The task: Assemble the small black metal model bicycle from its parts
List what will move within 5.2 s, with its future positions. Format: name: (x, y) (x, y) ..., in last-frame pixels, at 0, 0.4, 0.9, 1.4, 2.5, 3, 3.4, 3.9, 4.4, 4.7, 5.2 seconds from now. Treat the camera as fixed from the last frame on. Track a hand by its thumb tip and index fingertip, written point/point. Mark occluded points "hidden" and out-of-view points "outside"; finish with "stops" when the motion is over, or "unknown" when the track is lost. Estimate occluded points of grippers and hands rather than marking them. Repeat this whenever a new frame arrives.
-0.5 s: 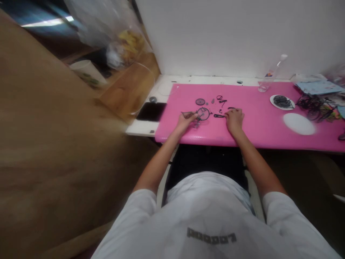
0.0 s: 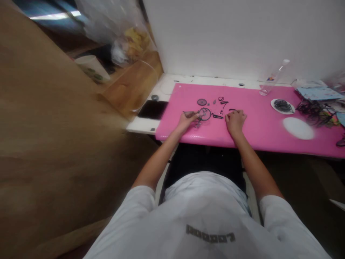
left hand: (200, 115)/(198, 114) (199, 114)/(198, 113) (197, 112)/(195, 111) (204, 115)/(200, 111) (205, 118)/(204, 115) stops
right hand: (226, 115)/(226, 118) (226, 114)/(225, 116) (214, 116)/(213, 117) (210, 120)/(208, 119) stops

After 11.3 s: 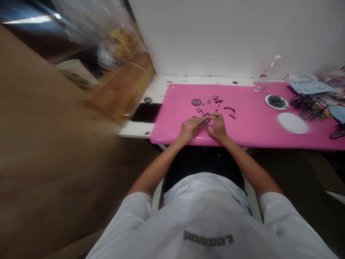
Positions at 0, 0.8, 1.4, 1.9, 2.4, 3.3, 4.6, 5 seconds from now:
black model bicycle frame with wheel: (205, 119) (190, 111) stops
left hand: (201, 124)/(206, 120) (192, 112)/(189, 108) (189, 111)/(187, 111) stops
right hand: (206, 123)/(204, 119) (209, 119)/(210, 113) (210, 119)/(208, 114) (208, 122)/(205, 120) (205, 124)/(202, 121) (221, 114)/(219, 108) (217, 118)/(217, 114) (217, 118)/(214, 117)

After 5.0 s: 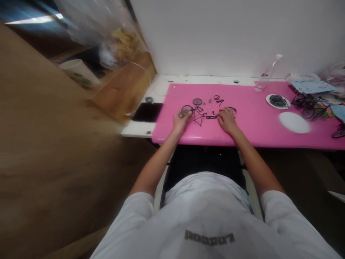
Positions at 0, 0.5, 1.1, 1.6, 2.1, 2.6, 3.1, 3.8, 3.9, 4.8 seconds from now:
black model bicycle frame with wheel: (192, 113) (192, 114) (192, 113) (193, 114) (192, 114) (195, 114) (206, 109) (205, 112) (205, 111) (208, 113)
left hand: (191, 112)/(188, 111) (191, 112)/(188, 110) (191, 111)/(187, 110) (191, 112)/(188, 111) (192, 112)/(187, 112) (194, 113)/(189, 113) (207, 110)/(201, 108) (208, 112)/(206, 109) (209, 112)/(206, 108) (211, 115)/(208, 111)

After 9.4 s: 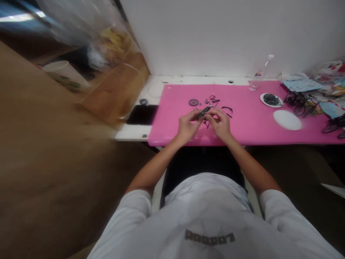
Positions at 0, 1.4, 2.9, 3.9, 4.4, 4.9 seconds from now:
right hand: (206, 114)/(205, 115) (207, 117)/(206, 117) (206, 118)/(205, 119) (208, 116)/(207, 122) stops

